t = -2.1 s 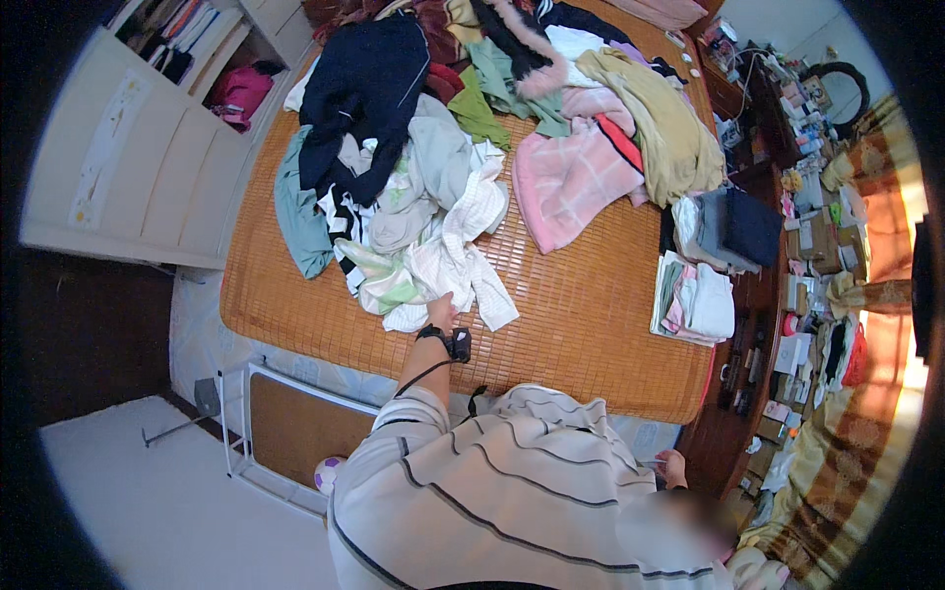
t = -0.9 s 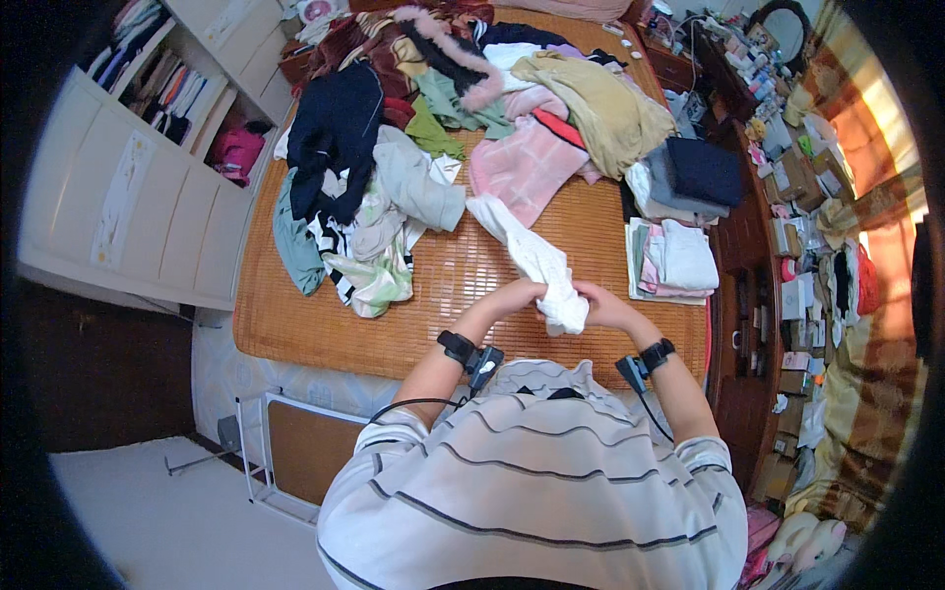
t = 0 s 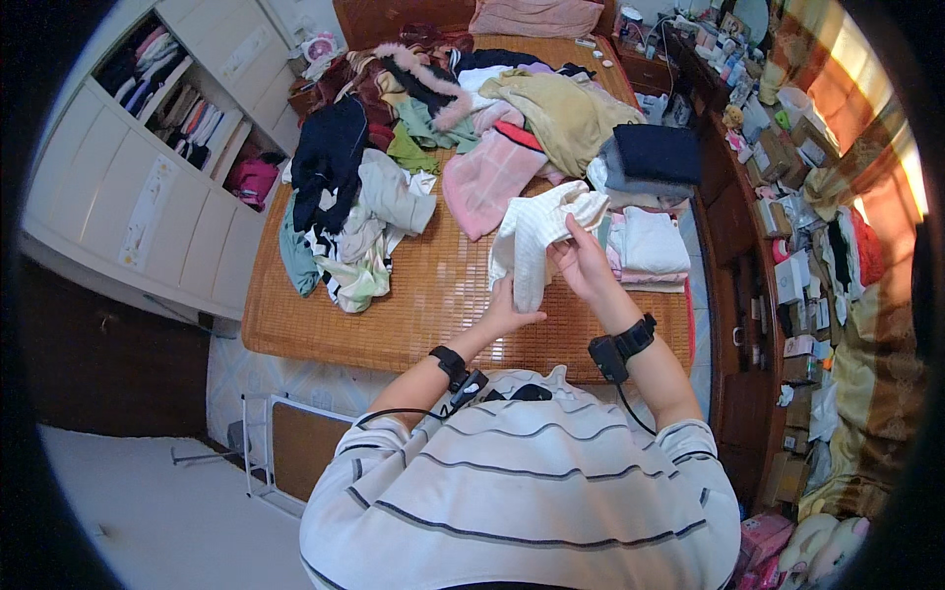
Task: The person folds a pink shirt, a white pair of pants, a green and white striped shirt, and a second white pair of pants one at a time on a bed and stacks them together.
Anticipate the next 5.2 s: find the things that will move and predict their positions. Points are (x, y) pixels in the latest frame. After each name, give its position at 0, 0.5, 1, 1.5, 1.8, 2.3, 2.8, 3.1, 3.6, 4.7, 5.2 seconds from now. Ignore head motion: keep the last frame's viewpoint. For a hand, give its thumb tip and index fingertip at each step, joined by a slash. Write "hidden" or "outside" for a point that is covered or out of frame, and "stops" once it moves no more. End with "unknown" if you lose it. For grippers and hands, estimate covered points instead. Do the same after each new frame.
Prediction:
white ribbed pants: (534, 229) (552, 249) (531, 277) (539, 283) (556, 283) (604, 220) (613, 195) (585, 202) (599, 210) (620, 185) (581, 195)
left hand: (541, 313)/(517, 269) (502, 272)/(507, 262) (511, 219)/(511, 207) (535, 222)/(534, 209) (542, 214)/(541, 216) (600, 91)/(565, 106) outside outside outside outside (529, 86)/(550, 32)
right hand: (573, 218)/(560, 216) (632, 202)/(620, 202) (557, 294)/(547, 266) (566, 277)/(579, 220) (602, 246)/(601, 213) (687, 117)/(677, 86) (758, 10)/outside outside outside (772, 3)/(761, 8) (711, 77)/(683, 36)

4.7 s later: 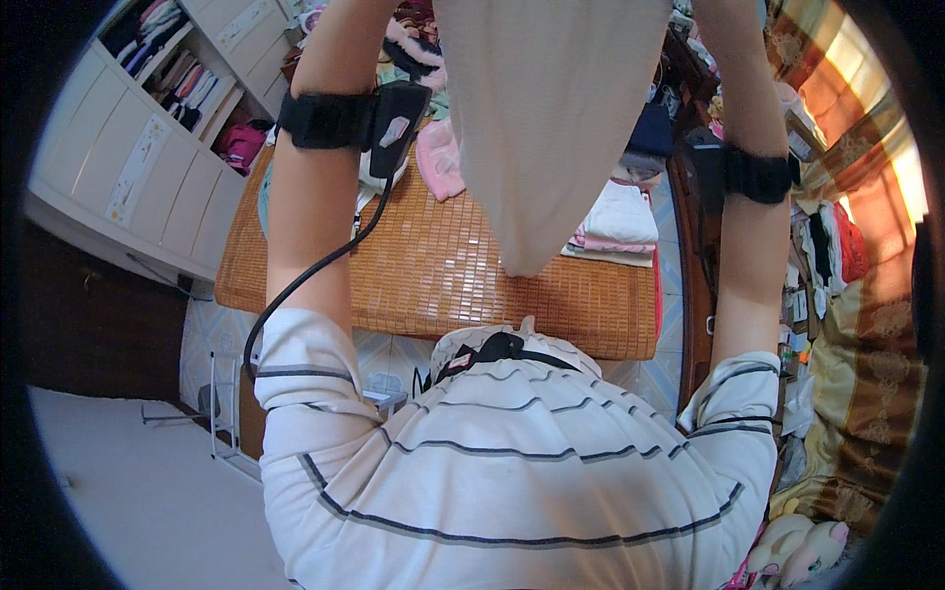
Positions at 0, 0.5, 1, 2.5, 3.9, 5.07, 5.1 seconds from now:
white ribbed pants: (546, 118) (508, 125) (518, 106) (518, 270) (515, 290) stops
left hand: outside (438, 18)/outside outside (494, 271)/(497, 252) (485, 342)/(481, 336) (492, 254)/(488, 235) (492, 257)/(489, 233)
right hand: outside (607, 1)/outside outside (559, 266)/(557, 256) (543, 347)/(544, 351) (557, 262)/(553, 261) (554, 263)/(553, 260)

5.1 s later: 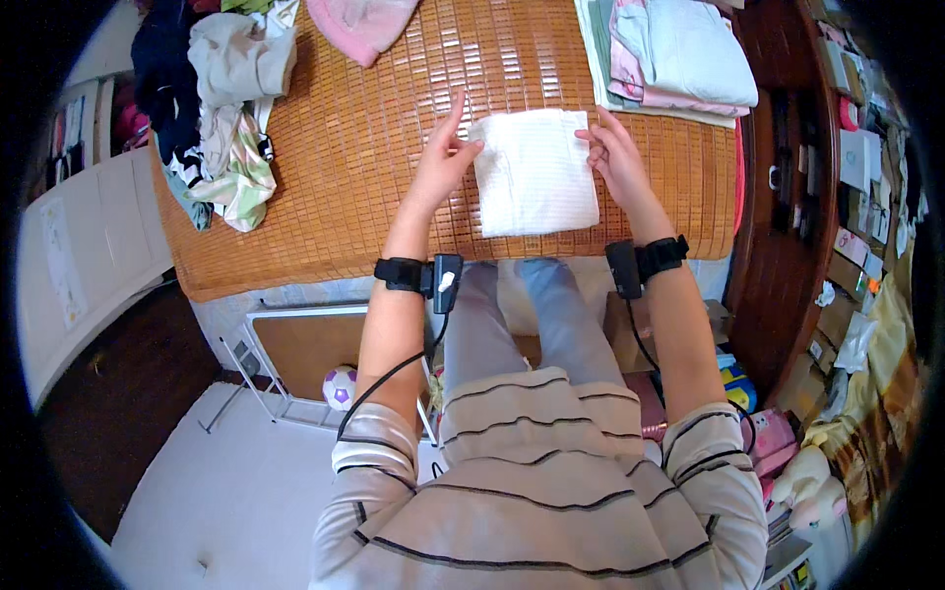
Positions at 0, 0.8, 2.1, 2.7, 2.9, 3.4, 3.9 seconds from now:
white ribbed pants: (534, 173) (533, 198) (592, 203) (729, 31) (702, 42) (692, 50) (702, 47)
left hand: (484, 145)/(468, 101) (528, 263)/(523, 234) (500, 160)/(557, 175) (684, 30)/(655, 9) (662, 55)/(644, 19) (655, 73)/(639, 35) (524, 172)/(532, 182)
right hand: (598, 133)/(592, 120) (557, 226)/(566, 216) (648, 201)/(651, 177) (760, 54)/(766, 32) (729, 71)/(725, 53) (715, 86)/(713, 66) (705, 246)/(702, 238)

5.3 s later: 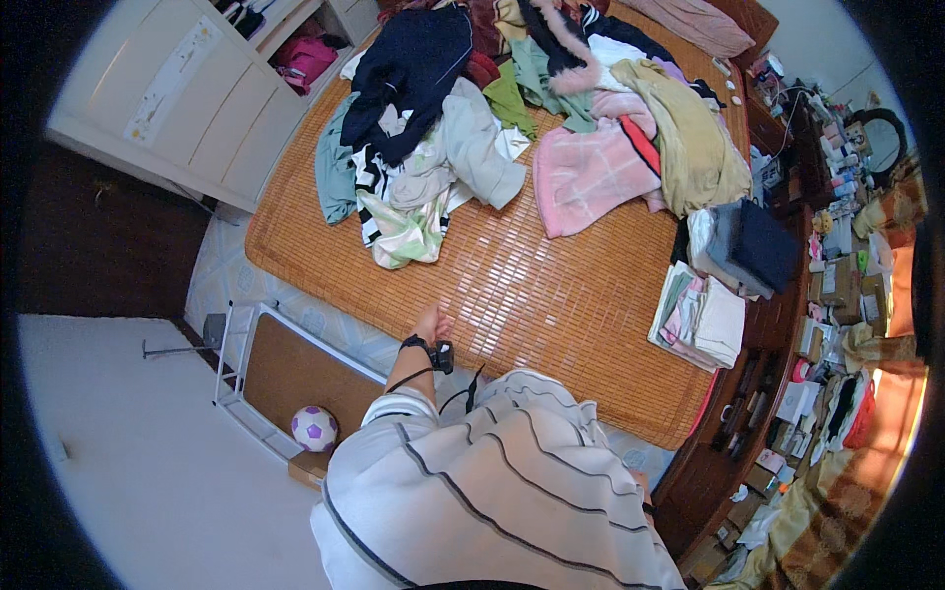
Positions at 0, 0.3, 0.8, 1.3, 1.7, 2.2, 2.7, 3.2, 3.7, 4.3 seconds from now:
green and white striped polo shirt: (405, 235) (405, 235) (389, 234) (443, 222) (498, 267) (547, 308) (587, 358) (621, 425) (638, 423) (702, 323)
left hand: (432, 303)/(439, 311) (414, 274)/(415, 277) (409, 257)/(411, 263) (506, 261)/(509, 262) (543, 369)/(553, 364) (572, 398)/(569, 401) (564, 399)/(554, 384) (530, 409)/(543, 375) (529, 329)/(530, 323) (497, 198)/(499, 177)
right hand: (625, 470)/(622, 474) (623, 475)/(620, 481) (630, 475)/(623, 482) (615, 389)/(617, 373) (560, 337)/(560, 311) (568, 373)/(559, 366) (593, 380)/(585, 365) (649, 419)/(635, 397) (705, 423)/(702, 379) (783, 326)/(787, 310)

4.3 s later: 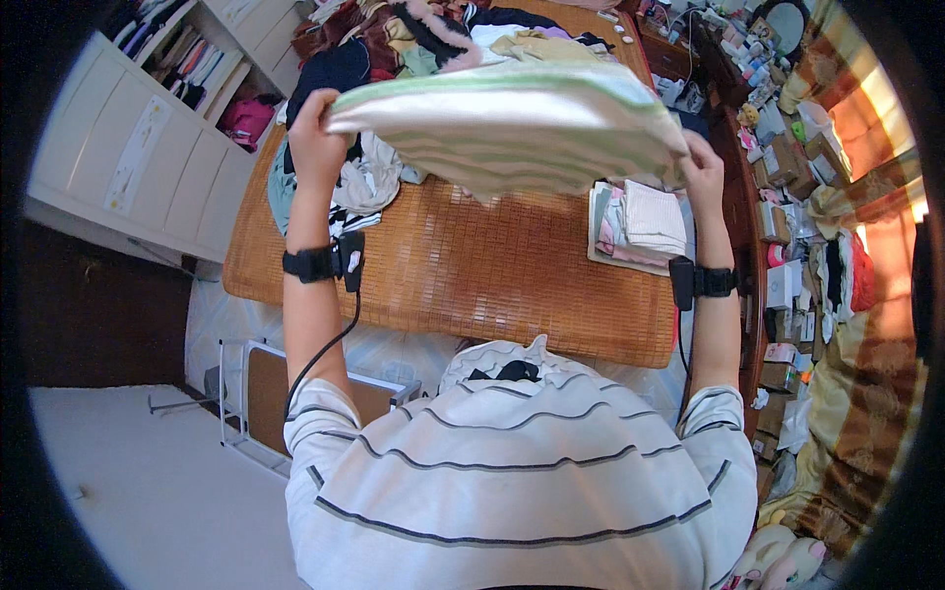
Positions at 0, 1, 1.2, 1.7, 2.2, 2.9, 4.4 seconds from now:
green and white striped polo shirt: (505, 130) (493, 281) (494, 282) (508, 190) (490, 231) (496, 291) (490, 270)
left hand: (345, 113)/(340, 100) (412, 374)/(413, 365) (405, 372)/(408, 362) (366, 163)/(366, 160) (350, 266)/(353, 263) (418, 389)/(421, 385) (391, 284)/(394, 277)
right hand: (674, 156)/(671, 142) (573, 352)/(571, 339) (573, 341)/(572, 334) (652, 167)/(653, 162) (649, 261)/(645, 256) (585, 359)/(587, 359) (432, 260)/(428, 237)

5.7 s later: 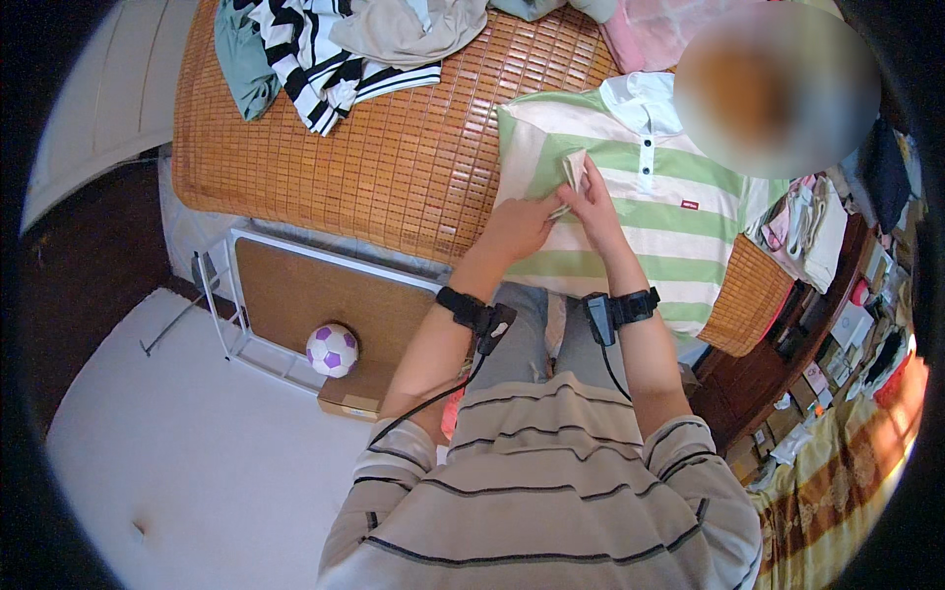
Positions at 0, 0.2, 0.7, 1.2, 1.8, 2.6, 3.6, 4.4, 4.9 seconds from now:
green and white striped polo shirt: (628, 214) (624, 210) (623, 207) (619, 210) (628, 209) (651, 219) (631, 210) (629, 210) (620, 207)
left hand: (553, 219)/(557, 193) (559, 234)/(563, 200) (521, 168)/(506, 124) (537, 176)/(548, 140) (562, 230)/(572, 202) (564, 229)/(566, 199) (558, 228)/(567, 201) (559, 228)/(568, 200) (566, 226)/(570, 203)
right hand: (572, 176)/(574, 154) (576, 182)/(574, 173) (591, 188)/(589, 186) (649, 221)/(656, 201) (757, 188)/(783, 177) (800, 223)/(793, 219) (765, 221)/(775, 208) (670, 228)/(683, 201) (668, 184)/(670, 161)

